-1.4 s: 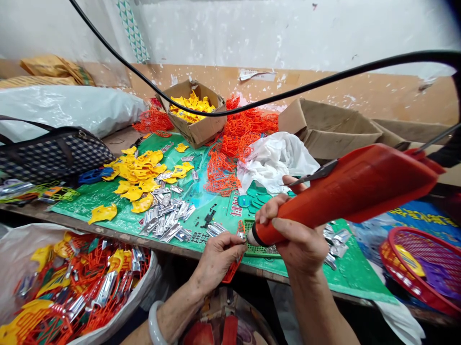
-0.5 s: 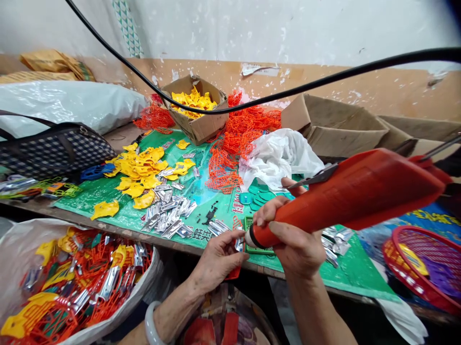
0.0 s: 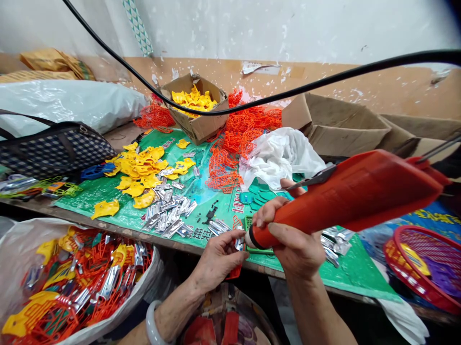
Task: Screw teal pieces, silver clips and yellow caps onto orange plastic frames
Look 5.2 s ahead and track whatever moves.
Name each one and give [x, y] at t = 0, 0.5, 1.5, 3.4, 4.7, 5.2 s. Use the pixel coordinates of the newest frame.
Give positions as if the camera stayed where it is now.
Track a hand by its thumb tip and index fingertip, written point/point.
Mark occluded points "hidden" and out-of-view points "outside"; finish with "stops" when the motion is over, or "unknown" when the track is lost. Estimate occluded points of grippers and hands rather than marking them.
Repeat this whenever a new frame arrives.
red electric screwdriver: [346, 198] [338, 199] [381, 214] [310, 141] stops
orange frame with teal piece and silver clips: [237, 252] [239, 254] [227, 253] [149, 344] [197, 262] [193, 273]
left hand: [253, 256]/[251, 237] [252, 257]/[256, 243] [237, 263]/[229, 234] [169, 287]/[178, 285] [194, 275]/[207, 248] [193, 258]/[200, 246]
right hand: [269, 223]/[283, 187] [265, 224]/[279, 188] [283, 227]/[294, 208] outside [197, 193]/[196, 186] [196, 196]/[196, 190]

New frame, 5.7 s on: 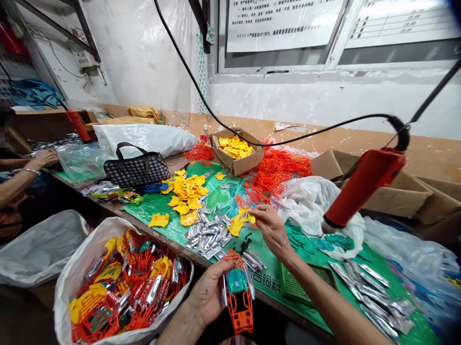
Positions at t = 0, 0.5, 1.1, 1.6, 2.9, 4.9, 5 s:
red electric screwdriver: [360, 189] [360, 189] [360, 189] [360, 189] [360, 189] [324, 163] [318, 167]
orange frame with teal piece and silver clips: [238, 291] [255, 291] [265, 301] [278, 285] [274, 306] outside outside
yellow plastic cap: [246, 216] [257, 266] [291, 280] [316, 295] [275, 284] [275, 299] [274, 300]
left hand: [235, 261]/[239, 260] [259, 268]/[259, 256] [273, 296]/[273, 265] [292, 311]/[313, 284] [283, 314]/[297, 302] [283, 303]/[284, 314] [284, 304]/[286, 316]
right hand: [254, 218]/[245, 214] [274, 278]/[262, 267] [290, 297]/[281, 258] [321, 320]/[312, 267] [280, 298]/[278, 255] [303, 181]/[311, 169] [298, 177]/[302, 170]

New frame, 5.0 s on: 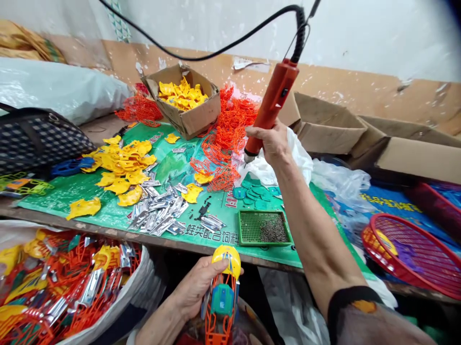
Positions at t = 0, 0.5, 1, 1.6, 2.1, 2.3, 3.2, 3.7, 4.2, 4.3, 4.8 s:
red electric screwdriver: [272, 108] [296, 166] [285, 184] [280, 187] [301, 188] [294, 197] [274, 202] [272, 209] [302, 192] [299, 194] [296, 194]
right hand: [250, 125]/[255, 116] [258, 184]/[262, 173] [250, 200]/[254, 198] [246, 202]/[252, 199] [251, 216]/[257, 207] [244, 227]/[250, 217] [230, 232]/[235, 231] [229, 235]/[234, 224] [258, 213]/[264, 210] stops

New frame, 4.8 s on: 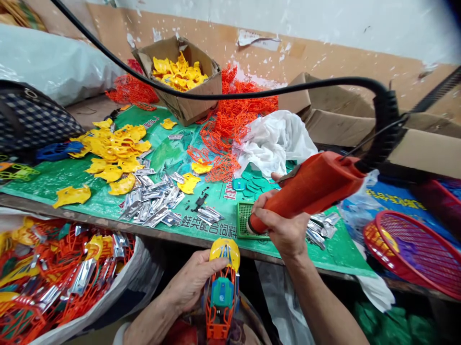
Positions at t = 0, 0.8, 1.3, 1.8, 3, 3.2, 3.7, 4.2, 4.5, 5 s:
red electric screwdriver: [306, 190] [340, 191] [333, 226] [335, 228] [338, 229] [347, 222] [319, 191] [308, 193] [306, 194] [343, 190]
left hand: [232, 260]/[234, 267] [231, 261]/[232, 266] [231, 259]/[234, 261] [232, 258]/[233, 261] [232, 256]/[233, 257] [232, 258]/[234, 259] [230, 254]/[233, 259] [226, 254]/[231, 257] [223, 260]/[227, 263] [230, 258]/[229, 264]
right hand: [257, 209]/[266, 202] [262, 220]/[279, 190] [259, 248]/[273, 206] [255, 252]/[264, 220] [242, 253]/[251, 229] [254, 242]/[266, 219] [261, 210]/[268, 208] [256, 211]/[266, 204] [255, 211]/[266, 207] [265, 219]/[281, 200]

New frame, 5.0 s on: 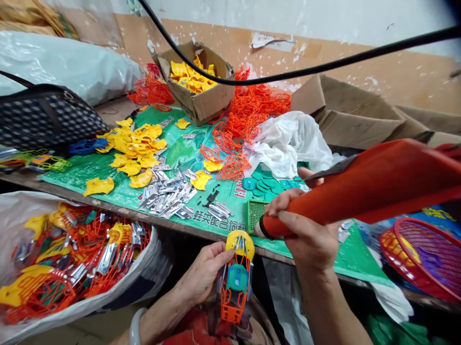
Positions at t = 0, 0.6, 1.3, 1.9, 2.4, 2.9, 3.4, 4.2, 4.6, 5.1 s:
red electric screwdriver: [358, 187] [306, 204] [292, 206] hidden [205, 167] [150, 149] [330, 155] [374, 157] [348, 96] [348, 96]
orange frame with teal piece and silver clips: [236, 282] [235, 282] [236, 279] [234, 278] [133, 231] [120, 253] [102, 248] hidden hidden hidden
yellow plastic cap: [240, 243] [237, 243] [237, 243] [235, 240] [134, 213] [119, 237] [107, 233] hidden hidden hidden
bare orange plastic frame: hidden hidden hidden hidden hidden hidden hidden hidden [203, 175] [207, 216]
teal plastic piece: hidden hidden hidden hidden hidden hidden hidden hidden [254, 171] [248, 181]
left hand: [240, 251]/[239, 257] [239, 251]/[239, 257] [238, 250]/[238, 258] [236, 249]/[236, 256] [141, 238]/[147, 229] [120, 243]/[125, 245] [108, 233]/[106, 243] unknown
right hand: [278, 212]/[294, 196] [244, 232]/[251, 217] [237, 234]/[244, 226] [264, 232]/[272, 218] unknown

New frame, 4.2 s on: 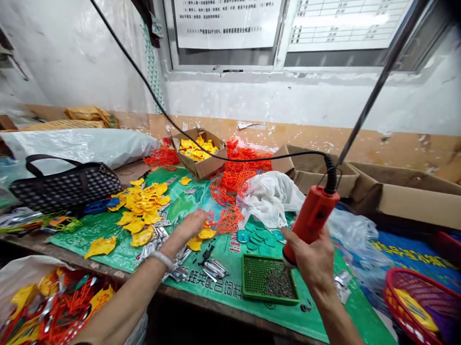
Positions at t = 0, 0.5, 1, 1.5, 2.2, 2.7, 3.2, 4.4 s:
red electric screwdriver: [310, 222] [283, 187] stops
bare orange plastic frame: hidden [202, 233] [203, 277] [211, 270] [205, 304] [216, 292] [215, 289] [223, 285]
teal plastic piece: hidden [249, 224] [243, 235] [235, 244] [218, 263] [223, 271] [227, 283] [232, 283]
right hand: [284, 229]/[300, 222] [246, 229]/[249, 226] [246, 228]/[245, 229] [226, 263]/[229, 250] [220, 260]/[224, 249] [224, 275]/[220, 260] [221, 295]/[214, 280] [225, 293]/[226, 267]

